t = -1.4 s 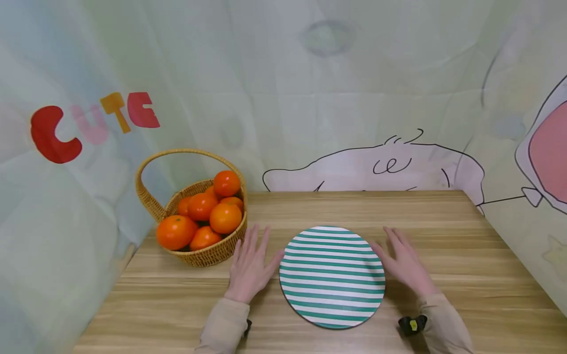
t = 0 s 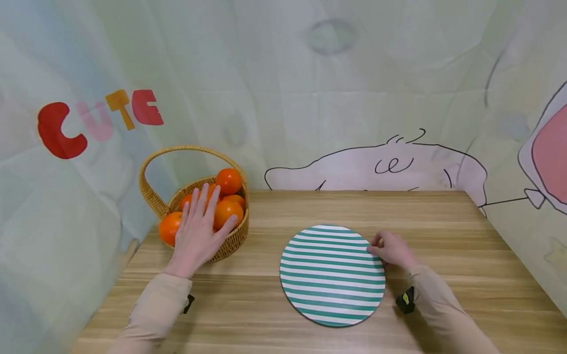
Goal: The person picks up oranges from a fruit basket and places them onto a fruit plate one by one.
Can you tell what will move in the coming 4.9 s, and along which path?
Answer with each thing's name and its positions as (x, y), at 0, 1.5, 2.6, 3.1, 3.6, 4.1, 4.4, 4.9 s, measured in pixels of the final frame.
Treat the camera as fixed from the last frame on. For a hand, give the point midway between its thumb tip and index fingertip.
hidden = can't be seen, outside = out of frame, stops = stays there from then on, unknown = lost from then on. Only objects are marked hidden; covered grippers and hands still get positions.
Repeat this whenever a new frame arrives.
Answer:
deep orange mandarin: (175, 229) (181, 225) (186, 220) (206, 216) (230, 223) (253, 230) (266, 234) (282, 240)
left hand: (219, 201) (178, 216) (182, 213) (205, 210) (229, 217) (249, 224) (262, 228) (277, 234)

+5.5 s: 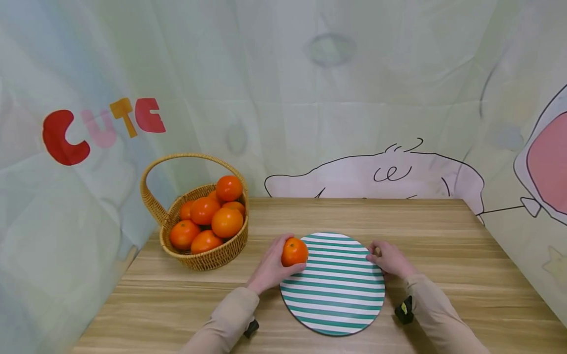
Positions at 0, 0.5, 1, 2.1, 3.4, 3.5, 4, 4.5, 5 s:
deep orange mandarin: (294, 253) (301, 250) (307, 246) stops
left hand: (289, 247) (296, 246) (302, 243) (305, 241) (280, 221) (270, 216) (229, 195) (226, 207) (230, 212)

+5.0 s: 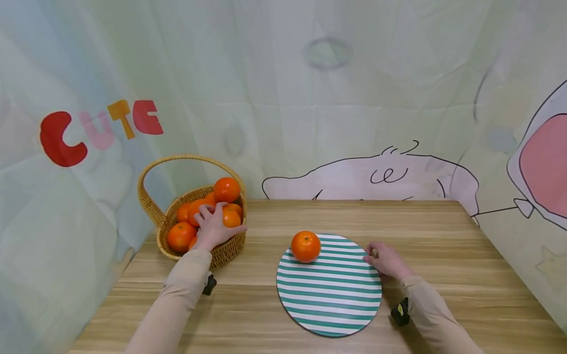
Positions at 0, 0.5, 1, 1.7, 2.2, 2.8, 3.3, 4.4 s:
lighter orange mandarin: (226, 223) (226, 222) (227, 221) (229, 217) (235, 221) (250, 230) (265, 245) (287, 265)
left hand: (227, 214) (226, 215) (225, 215) (226, 212) (234, 215) (247, 224) (261, 239) (282, 259)

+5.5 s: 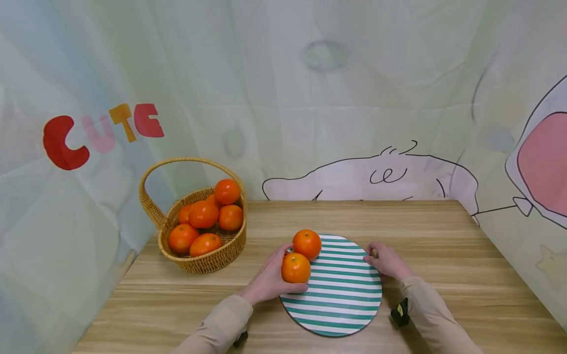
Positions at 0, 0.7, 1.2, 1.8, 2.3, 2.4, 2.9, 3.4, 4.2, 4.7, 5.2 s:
left hand: (290, 260) (292, 262) (292, 262) (285, 254) (217, 211) (207, 209) (202, 208) (206, 211) (203, 209) (204, 209) (207, 207)

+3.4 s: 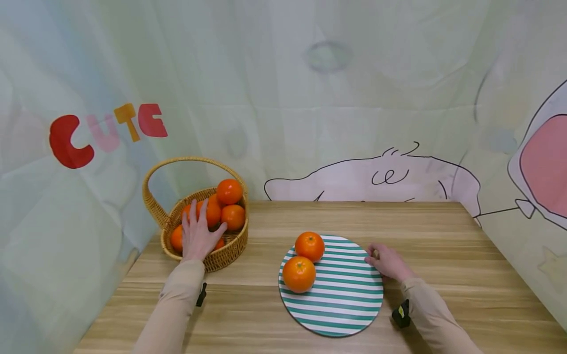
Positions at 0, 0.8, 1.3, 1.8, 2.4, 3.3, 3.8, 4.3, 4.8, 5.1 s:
large deep orange mandarin: (207, 214) (207, 213) (210, 214) (214, 211) (227, 219) (260, 232) (278, 236) (293, 239) (311, 244) (319, 249)
left hand: (208, 211) (205, 209) (206, 208) (210, 207) (221, 211) (254, 227) (273, 232) (289, 234) (305, 239) (312, 243)

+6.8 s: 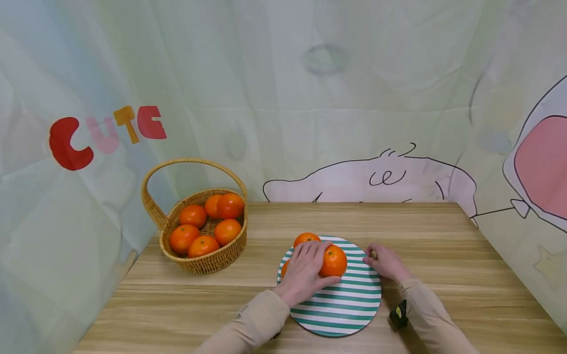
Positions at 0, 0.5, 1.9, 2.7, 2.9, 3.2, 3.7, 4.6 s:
left hand: (325, 258) (326, 264) (326, 266) (267, 227) (230, 215) (217, 218) (221, 221) (221, 223)

